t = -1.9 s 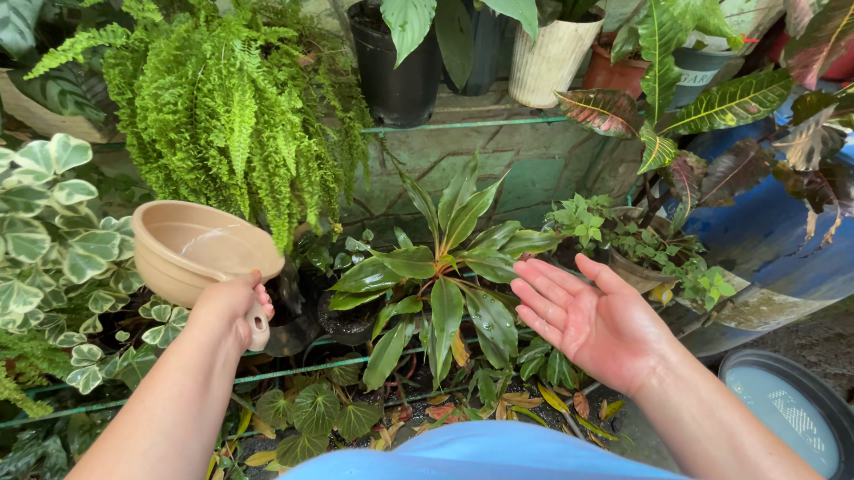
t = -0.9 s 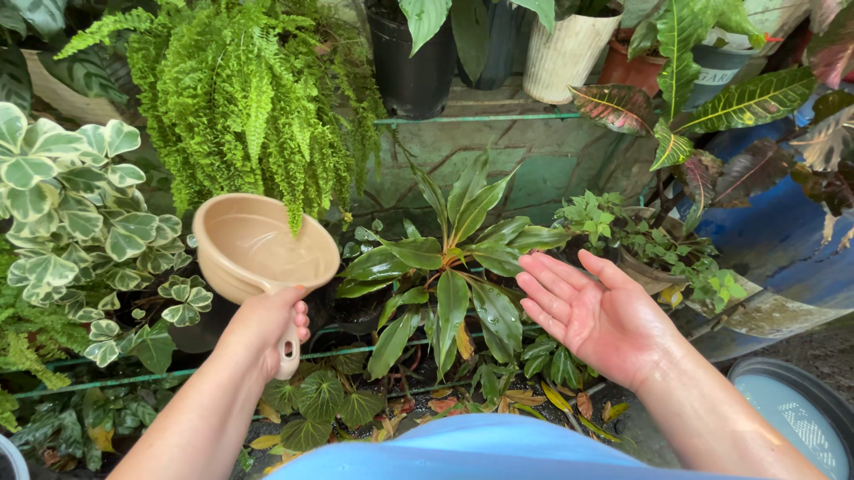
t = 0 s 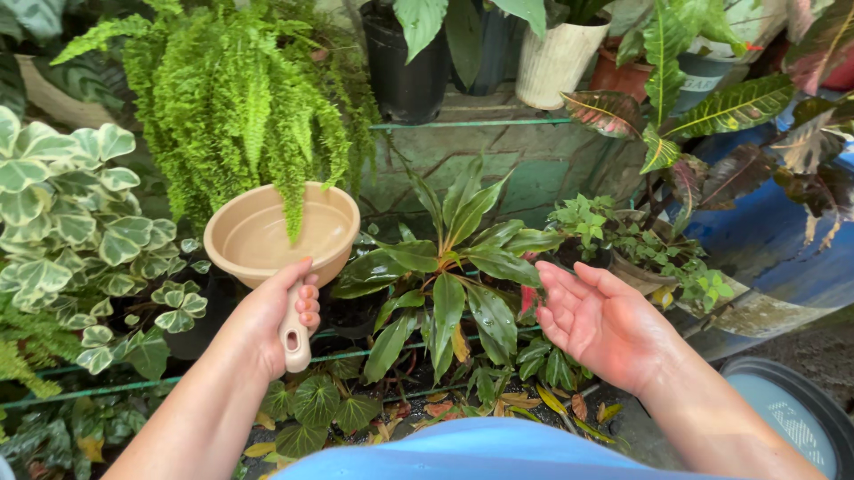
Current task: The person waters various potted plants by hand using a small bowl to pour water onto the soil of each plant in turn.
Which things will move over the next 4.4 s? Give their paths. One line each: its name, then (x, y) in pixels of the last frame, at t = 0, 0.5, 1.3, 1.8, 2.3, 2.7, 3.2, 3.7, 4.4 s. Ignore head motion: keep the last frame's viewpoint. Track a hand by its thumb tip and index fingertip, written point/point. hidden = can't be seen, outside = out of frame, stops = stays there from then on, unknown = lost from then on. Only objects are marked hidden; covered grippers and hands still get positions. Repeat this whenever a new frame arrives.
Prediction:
beige plastic water dipper with handle: (282, 236) (269, 272) (251, 294) (240, 209) (234, 191) (232, 193) (213, 194) (192, 207) (168, 208)
left hand: (306, 261)/(310, 279) (293, 308)/(298, 326) (289, 351)/(277, 374) (262, 265)/(251, 286) (247, 243)/(235, 263) (245, 244)/(235, 261) (230, 246)/(224, 263) (206, 262)/(200, 276) (187, 265)/(183, 282)
right hand: (577, 267)/(544, 264) (552, 269)/(519, 267) (393, 304)/(399, 285) (383, 290)/(406, 278) (391, 282)/(405, 281) (392, 307)/(388, 302) (325, 245)/(321, 232) (344, 213)/(342, 209) (302, 83)/(303, 80)

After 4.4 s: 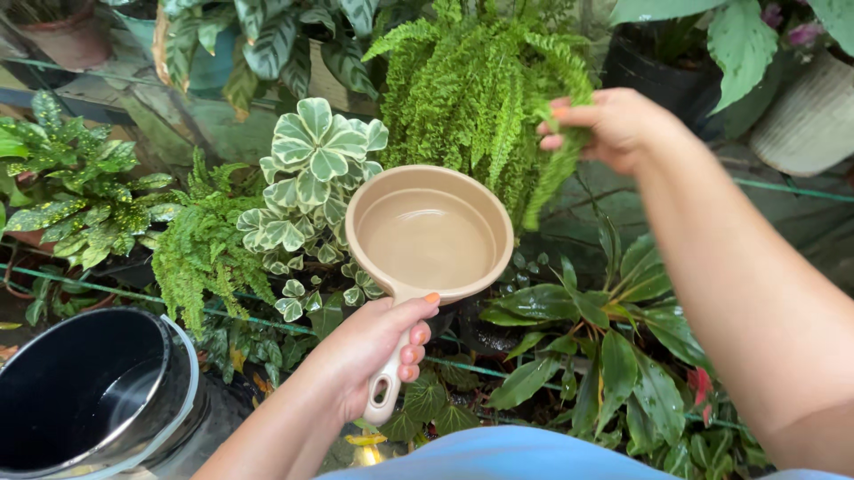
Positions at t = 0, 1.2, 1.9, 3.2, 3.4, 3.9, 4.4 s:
beige plastic water dipper with handle: (428, 236) (423, 225) (411, 231) (408, 232) (408, 229) (407, 237) (411, 253)
left hand: (434, 301)/(424, 316) (437, 293)/(429, 306) (427, 285)/(422, 301) (430, 258)/(427, 272) (426, 261)/(428, 271) (424, 278)/(428, 289) (427, 303)/(432, 317)
right hand: (562, 113)/(555, 107) (514, 164)/(489, 122) (566, 157)/(564, 120) (489, 156)/(478, 96) (493, 162)/(479, 115) (556, 162)/(550, 116) (541, 97)/(535, 50)

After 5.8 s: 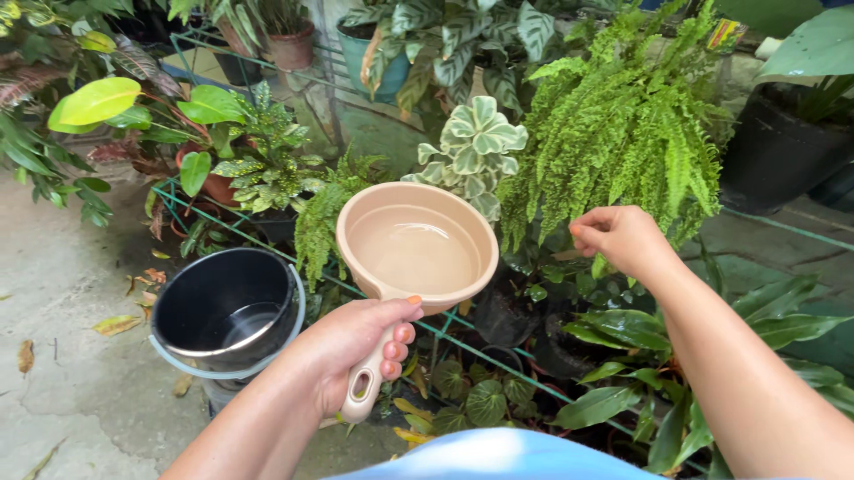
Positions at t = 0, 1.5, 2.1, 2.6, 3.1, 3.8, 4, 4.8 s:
beige plastic water dipper with handle: (416, 248) (367, 178) (358, 112) (348, 97) (369, 98) (400, 101) stops
left hand: (416, 302)/(417, 319) (369, 216)/(373, 234) (351, 147)/(353, 160) (336, 127)/(336, 141) (356, 127)/(355, 140) (389, 141)/(382, 149) (394, 145)/(384, 154) (395, 138)/(386, 145)
right hand: (573, 233)/(570, 230) (483, 120)/(505, 81) (523, 61)/(575, 25) (489, 35)/(510, 15) (408, 132)/(423, 126) (406, 157)/(418, 157) (406, 161)/(418, 162) (419, 172)/(432, 169)

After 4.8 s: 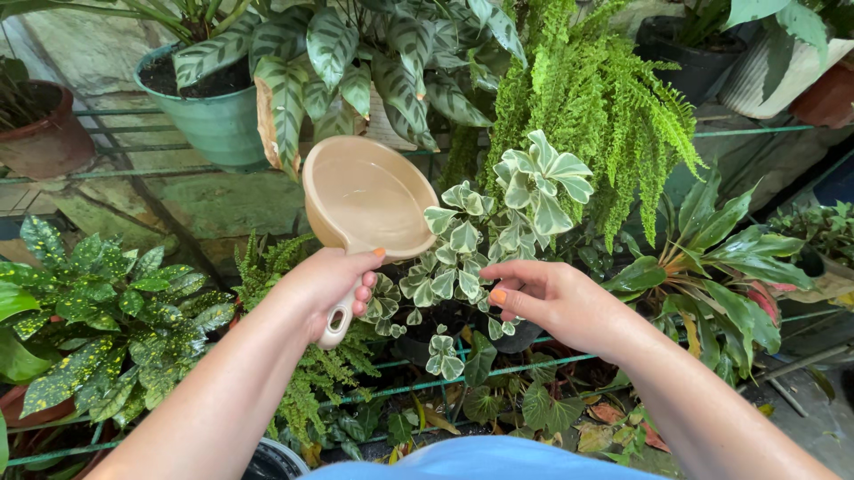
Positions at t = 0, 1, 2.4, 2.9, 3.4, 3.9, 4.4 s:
beige plastic water dipper with handle: (370, 200) (360, 211) (347, 242) (344, 202) (347, 216) (294, 192) (296, 195)
left hand: (382, 254)/(376, 270) (371, 264)/(371, 280) (341, 239)/(386, 296) (317, 279)/(344, 322) (165, 318)/(202, 308) (150, 297)/(195, 287) (152, 309)/(196, 299)
right hand: (497, 299)/(483, 278) (504, 280)/(488, 255) (353, 262)/(362, 292) (366, 253)/(348, 271) (379, 260)/(376, 270) (323, 232)/(329, 233) (320, 233)/(327, 234)

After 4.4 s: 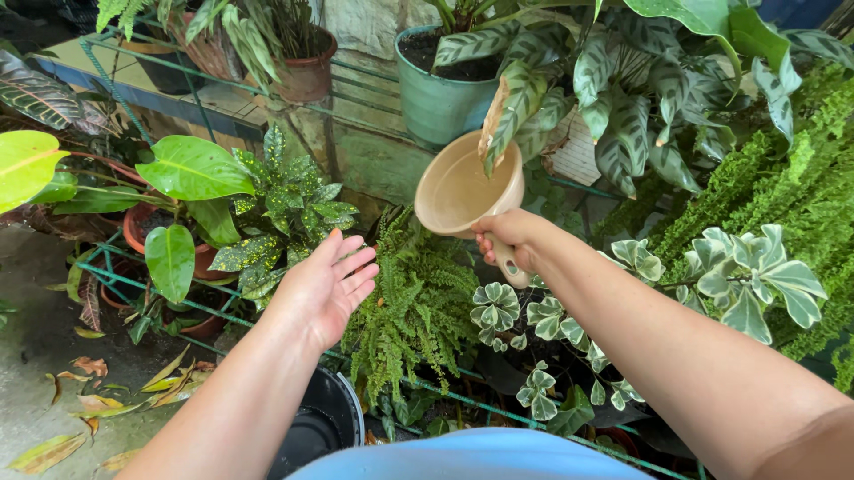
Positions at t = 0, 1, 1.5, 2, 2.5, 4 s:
beige plastic water dipper with handle: (468, 184) (470, 183) (470, 194) (507, 234) (564, 353) (167, 375)
left hand: (334, 234)/(361, 239) (340, 244)/(364, 250) (337, 250)/(362, 255) (353, 246)/(377, 253) (388, 288)/(414, 295) outside
right hand: (473, 227)/(479, 230) (479, 215)/(477, 223) (477, 234)/(478, 238) (524, 277)/(522, 288) (588, 450)/(572, 443) (168, 466)/(159, 467)

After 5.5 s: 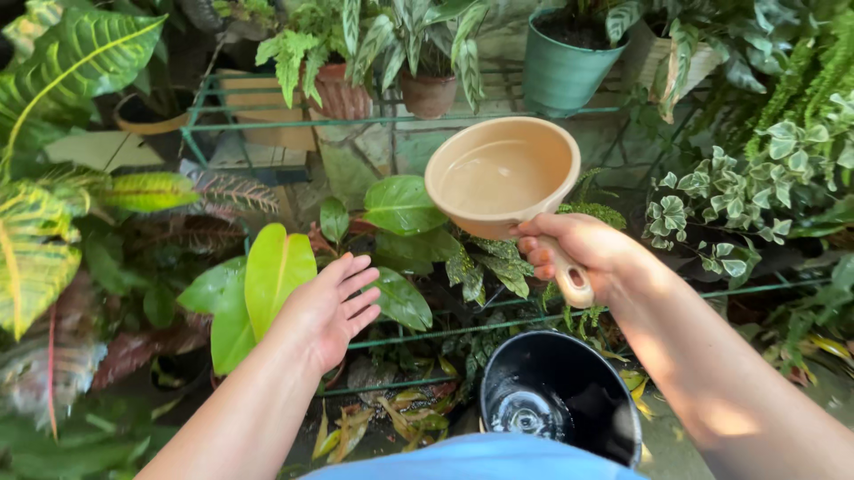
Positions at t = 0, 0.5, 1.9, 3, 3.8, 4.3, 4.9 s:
beige plastic water dipper with handle: (502, 177) (457, 153) (461, 139) (476, 166) (471, 178) (313, 193) (351, 160)
left hand: (346, 258)/(367, 261) (340, 235)/(361, 241) (274, 242)/(300, 242) (264, 254)/(290, 255) (233, 235)/(247, 231) (276, 292)/(284, 288) (265, 262)/(277, 258)
right hand: (527, 224)/(514, 232) (474, 200)/(473, 207) (471, 184)/(479, 189) (481, 195)/(485, 198) (490, 217)/(498, 225) (353, 249)/(362, 253) (379, 213)/(385, 219)

